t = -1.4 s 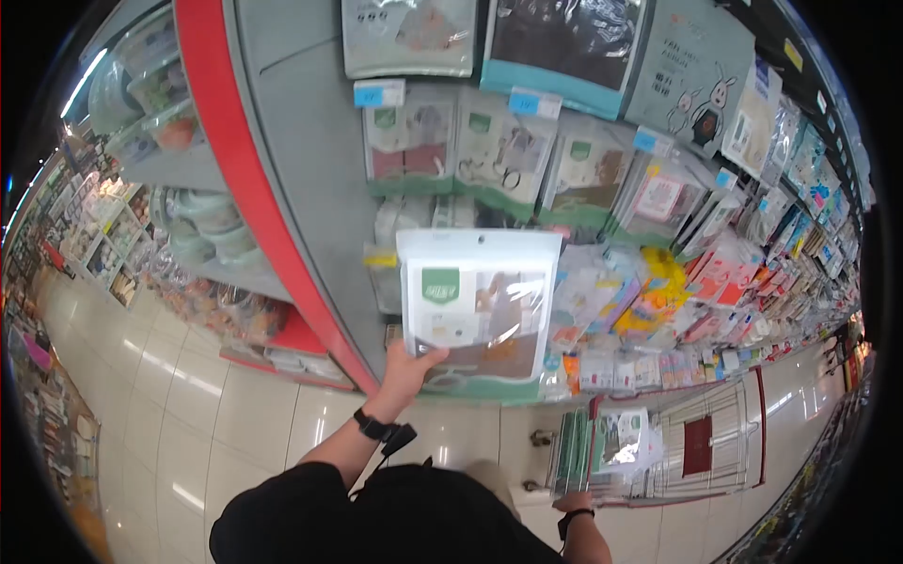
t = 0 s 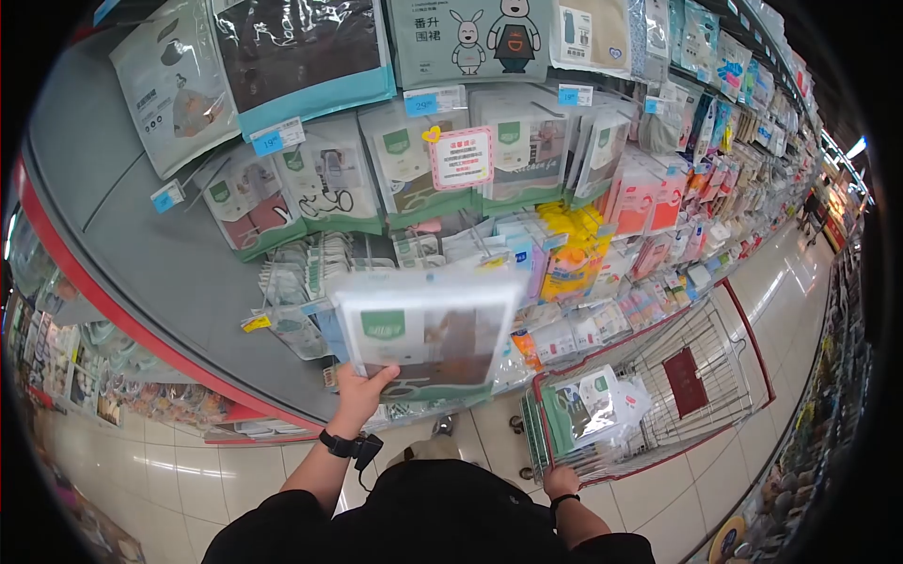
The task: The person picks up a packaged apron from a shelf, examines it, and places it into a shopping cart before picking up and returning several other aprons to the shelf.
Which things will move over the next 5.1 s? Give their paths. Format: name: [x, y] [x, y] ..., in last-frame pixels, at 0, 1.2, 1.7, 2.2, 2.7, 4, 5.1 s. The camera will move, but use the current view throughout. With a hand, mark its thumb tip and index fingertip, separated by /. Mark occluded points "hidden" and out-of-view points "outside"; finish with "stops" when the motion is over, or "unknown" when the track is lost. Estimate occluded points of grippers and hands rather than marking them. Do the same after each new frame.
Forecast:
white and green packaged brown apron: [426, 336] [431, 305] [416, 306] [414, 303] [413, 303] [357, 284] [320, 237]
left hand: [396, 372]/[391, 358] [403, 344]/[400, 330] [390, 344]/[386, 329] [389, 344]/[385, 331] [389, 342]/[384, 328] [340, 325]/[333, 312] [304, 272]/[298, 261]

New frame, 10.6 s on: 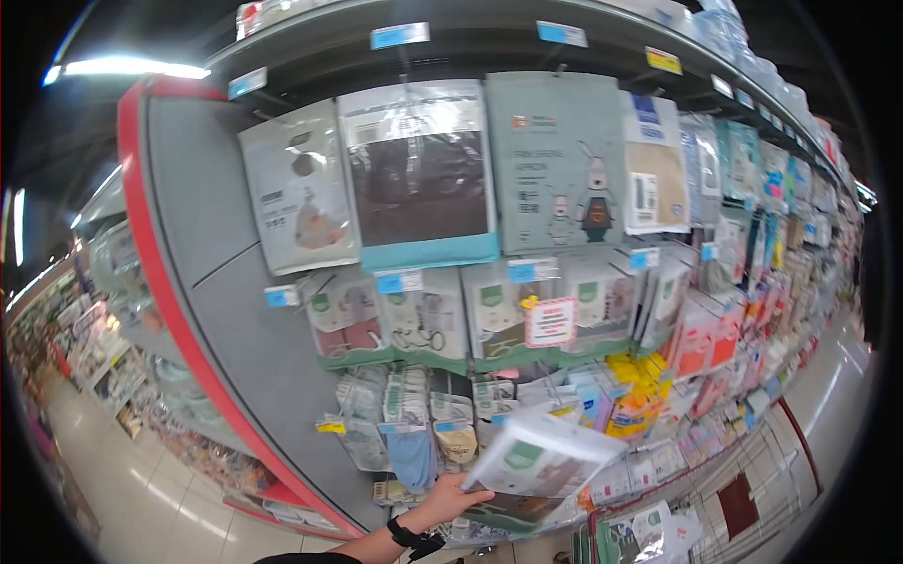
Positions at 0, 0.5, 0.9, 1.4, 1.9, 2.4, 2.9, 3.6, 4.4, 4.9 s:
white and green packaged brown apron: hidden hidden [548, 472] [566, 483] [626, 470] [711, 446] [702, 425] [718, 422] [741, 419] [732, 426]

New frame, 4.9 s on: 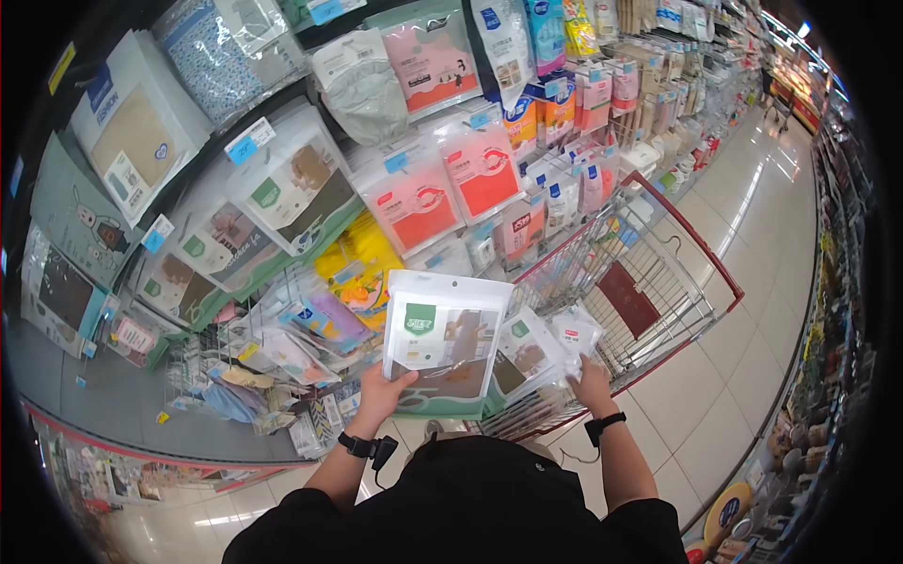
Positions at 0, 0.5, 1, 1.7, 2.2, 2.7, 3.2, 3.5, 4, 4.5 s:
white and green packaged brown apron: [444, 345] [468, 357] [455, 327] [444, 297] [462, 349] [468, 360] [474, 351] [456, 318] [411, 297] [347, 274]
wire shopping cart with red trim: [607, 313] [608, 318] [592, 329] [570, 346] [610, 342] [601, 338] [579, 364] [578, 368] [580, 377] [585, 380]
left hand: [416, 375]/[411, 361] [438, 390]/[432, 377] [433, 366]/[426, 353] [424, 345]/[417, 329] [448, 365]/[441, 354] [456, 374]/[449, 367] [464, 380]/[456, 370] [445, 372]/[438, 359] [397, 344]/[392, 332] [341, 317]/[333, 308]
right hand: [569, 374]/[580, 361] [572, 423]/[588, 398] [569, 425]/[594, 404] [570, 428]/[597, 412] [572, 429]/[597, 419] [590, 416]/[596, 415] stops

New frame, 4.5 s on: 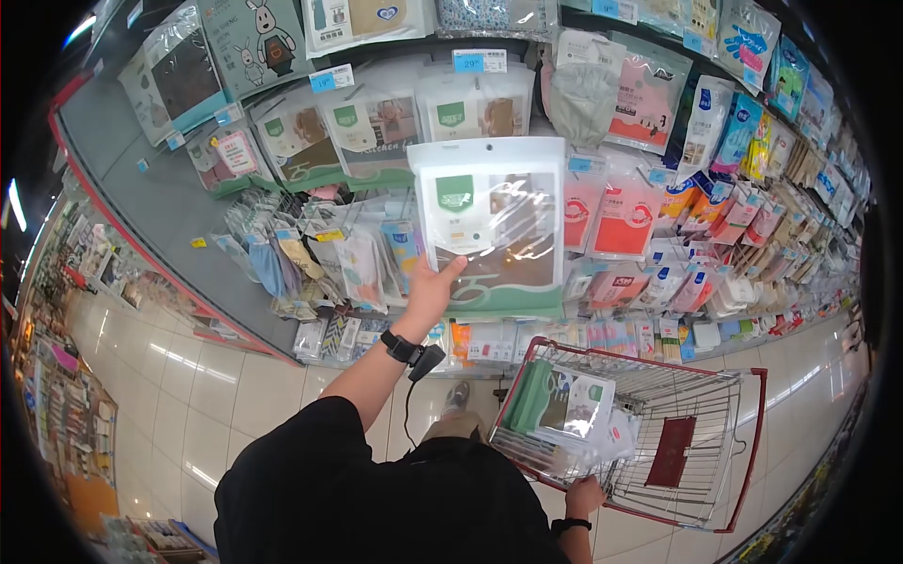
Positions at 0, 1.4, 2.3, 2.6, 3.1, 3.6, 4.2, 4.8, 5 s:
white and green packaged brown apron: [492, 227] [612, 419] [566, 423] [602, 348] [560, 315] [483, 298] [533, 312] [543, 280] [523, 266]
wire shopping cart with red trim: [638, 437] [640, 443] [629, 444] [641, 483] [661, 450] [658, 447] [658, 447] [657, 445] [653, 440]
left hand: [463, 260]/[459, 248] [558, 413]/[586, 403] [526, 417]/[548, 400] [535, 386]/[544, 360] [507, 359]/[519, 325] [483, 317]/[512, 302] [487, 324]/[511, 306] [494, 302]/[499, 285] [484, 292]/[485, 273]

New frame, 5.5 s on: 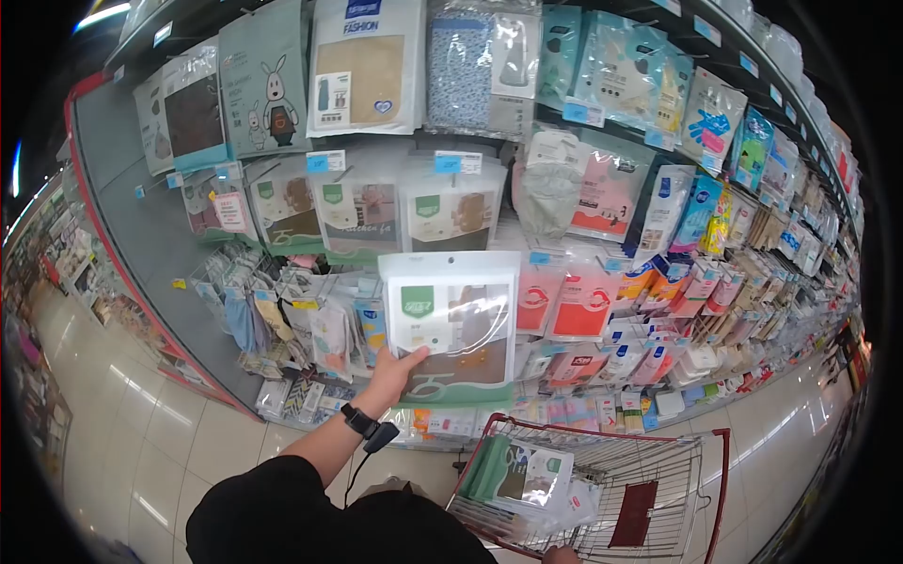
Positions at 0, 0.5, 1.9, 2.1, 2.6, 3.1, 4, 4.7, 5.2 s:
white and green packaged brown apron: [451, 327] [455, 267] [458, 256] [457, 246] [453, 227] [456, 218] stops
wire shopping cart with red trim: [607, 498] [598, 500] stops
left hand: [425, 350]/[424, 337] [419, 282]/[421, 277] [425, 261]/[429, 259] [427, 252]/[430, 250] [426, 239]/[417, 234] [441, 261]/[454, 229] [456, 377]/[461, 365] [332, 482]/[328, 477] [350, 485]/[349, 479]
right hand: [552, 549]/[557, 554] [553, 549]/[561, 551] [511, 542]/[517, 547] [510, 543]/[516, 548] [511, 543]/[517, 548] [512, 543]/[516, 549] [509, 541]/[515, 546] [519, 494]/[519, 503] [526, 498]/[521, 501]

